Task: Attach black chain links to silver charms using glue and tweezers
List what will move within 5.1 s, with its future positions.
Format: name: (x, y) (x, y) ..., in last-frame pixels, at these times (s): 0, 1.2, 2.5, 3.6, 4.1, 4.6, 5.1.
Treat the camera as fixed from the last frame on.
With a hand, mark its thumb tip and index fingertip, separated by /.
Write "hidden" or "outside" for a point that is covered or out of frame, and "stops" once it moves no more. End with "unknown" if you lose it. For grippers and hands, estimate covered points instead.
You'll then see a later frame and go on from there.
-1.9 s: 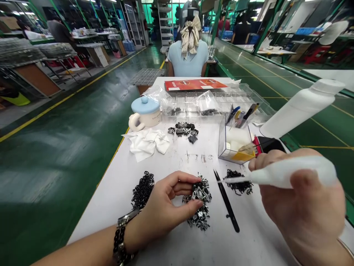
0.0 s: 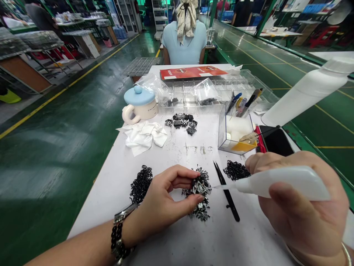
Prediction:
small white glue bottle: (279, 183) (199, 144) stops
silver and black charm: (200, 186) (199, 186) (210, 217) (210, 212) (203, 196) stops
black chain link: hidden hidden (212, 185) (207, 185) (211, 194) (206, 189) (208, 193)
left hand: (201, 198)/(199, 176) (201, 198)/(199, 178) (205, 236)/(212, 208) (205, 225)/(218, 206) (199, 209)/(206, 183) (198, 205)/(204, 185) (199, 206)/(204, 186)
right hand: (269, 184)/(273, 185) (209, 155)/(211, 146) (215, 186)/(216, 187) (214, 185)/(209, 185) (214, 196)/(211, 195) (211, 189)/(211, 194) (215, 193)/(213, 199)

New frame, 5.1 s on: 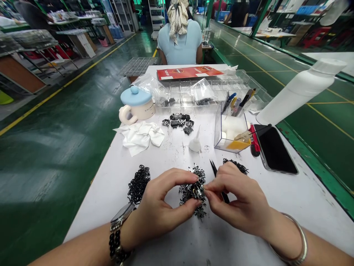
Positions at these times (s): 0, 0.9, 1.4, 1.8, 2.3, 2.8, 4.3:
left hand: (194, 203)/(199, 183) (195, 200)/(200, 183) (197, 204)/(205, 188) (198, 205)/(203, 186) (197, 201)/(197, 183) (195, 201)/(192, 185) (192, 182)/(192, 170)
right hand: (209, 190)/(207, 195) (209, 190)/(209, 199) (211, 193)/(214, 204) (205, 193)/(210, 197) (203, 191)/(204, 191) (200, 192)/(203, 191) (198, 198)/(196, 184)

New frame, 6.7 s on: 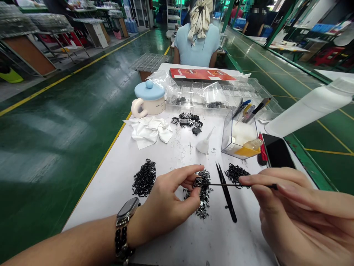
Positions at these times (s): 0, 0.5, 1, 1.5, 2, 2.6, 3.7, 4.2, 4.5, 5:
silver and black charm: (199, 181) (201, 180) (200, 177) (204, 183) (205, 186) (205, 188) (206, 189) (211, 202) (212, 215) (216, 244)
thin black stick: (238, 185) (274, 162) (306, 141) (267, 141) stops
left hand: (195, 189)/(203, 169) (194, 190)/(205, 171) (198, 186)/(202, 166) (201, 182)/(202, 165) (205, 188)/(205, 171) (206, 189)/(206, 173) (208, 186)/(206, 171) (211, 206)/(209, 181) outside outside

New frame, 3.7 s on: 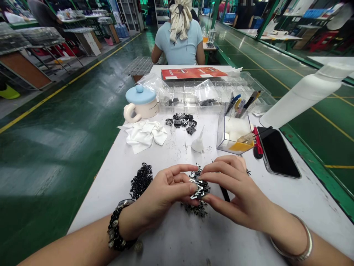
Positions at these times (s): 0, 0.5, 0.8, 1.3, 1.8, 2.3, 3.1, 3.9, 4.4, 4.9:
silver and black charm: (200, 188) (202, 202) (203, 215) (206, 244) outside outside (204, 227) (201, 211) (200, 202) (204, 205)
black chain link: hidden hidden hidden hidden hidden (182, 180) (206, 199) (210, 197) (212, 196) (209, 201)
left hand: (200, 185)/(199, 170) (201, 206)/(200, 180) outside outside unknown
right hand: (206, 194)/(200, 182) (223, 189)/(206, 173) (173, 184)/(168, 183) (153, 178)/(153, 179) (150, 182)/(152, 182) (184, 189)/(182, 178) (207, 200)/(209, 192) (204, 188)/(205, 190) (218, 196)/(217, 196) (215, 200)/(212, 203)

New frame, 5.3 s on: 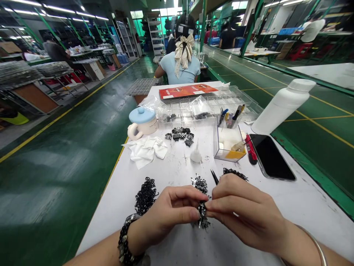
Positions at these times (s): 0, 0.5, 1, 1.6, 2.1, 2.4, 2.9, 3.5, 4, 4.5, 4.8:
silver and black charm: (202, 210) (202, 214) (203, 217) (204, 218) (204, 218) (205, 219) (208, 229) (198, 201) (200, 201) (199, 202) (196, 194)
left hand: (201, 215)/(208, 200) (201, 222)/(207, 202) (200, 230)/(207, 205) (200, 232)/(207, 203) (200, 229)/(205, 205) (200, 233)/(204, 209) (206, 241)/(207, 225) (193, 196)/(202, 194) (198, 199)/(204, 194) (197, 200)/(202, 194) (194, 190)/(199, 187)
right hand: (214, 211)/(207, 210) (208, 210)/(207, 211) (206, 215)/(212, 215) (206, 219)/(214, 217) (208, 214)/(214, 215) (207, 218)/(215, 217) (210, 236)/(202, 226) (244, 177)/(244, 178) (241, 192)/(238, 193) (241, 189)/(243, 195) (239, 195)/(227, 193)

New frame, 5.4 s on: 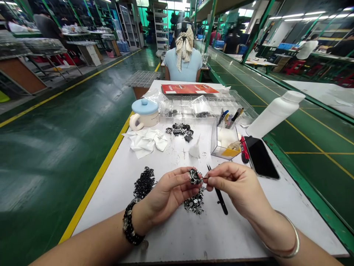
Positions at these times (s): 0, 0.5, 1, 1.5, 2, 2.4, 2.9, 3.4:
silver and black charm: (195, 177) (196, 179) (195, 176) (195, 177) (200, 182) (197, 191) (195, 191) (196, 186)
left hand: (192, 175)/(196, 171) (195, 178)/(197, 174) (193, 176)/(195, 173) (190, 174)/(198, 173) (196, 192)/(199, 170) (189, 197)/(205, 190) (190, 196)/(202, 190) (191, 191)/(197, 186)
right hand: (208, 182)/(211, 178) (200, 183)/(203, 183) (203, 181)/(200, 181) (207, 182)/(203, 165) (206, 187)/(201, 178) (200, 194)/(198, 186) (199, 191)/(196, 190) (192, 196)/(188, 178)

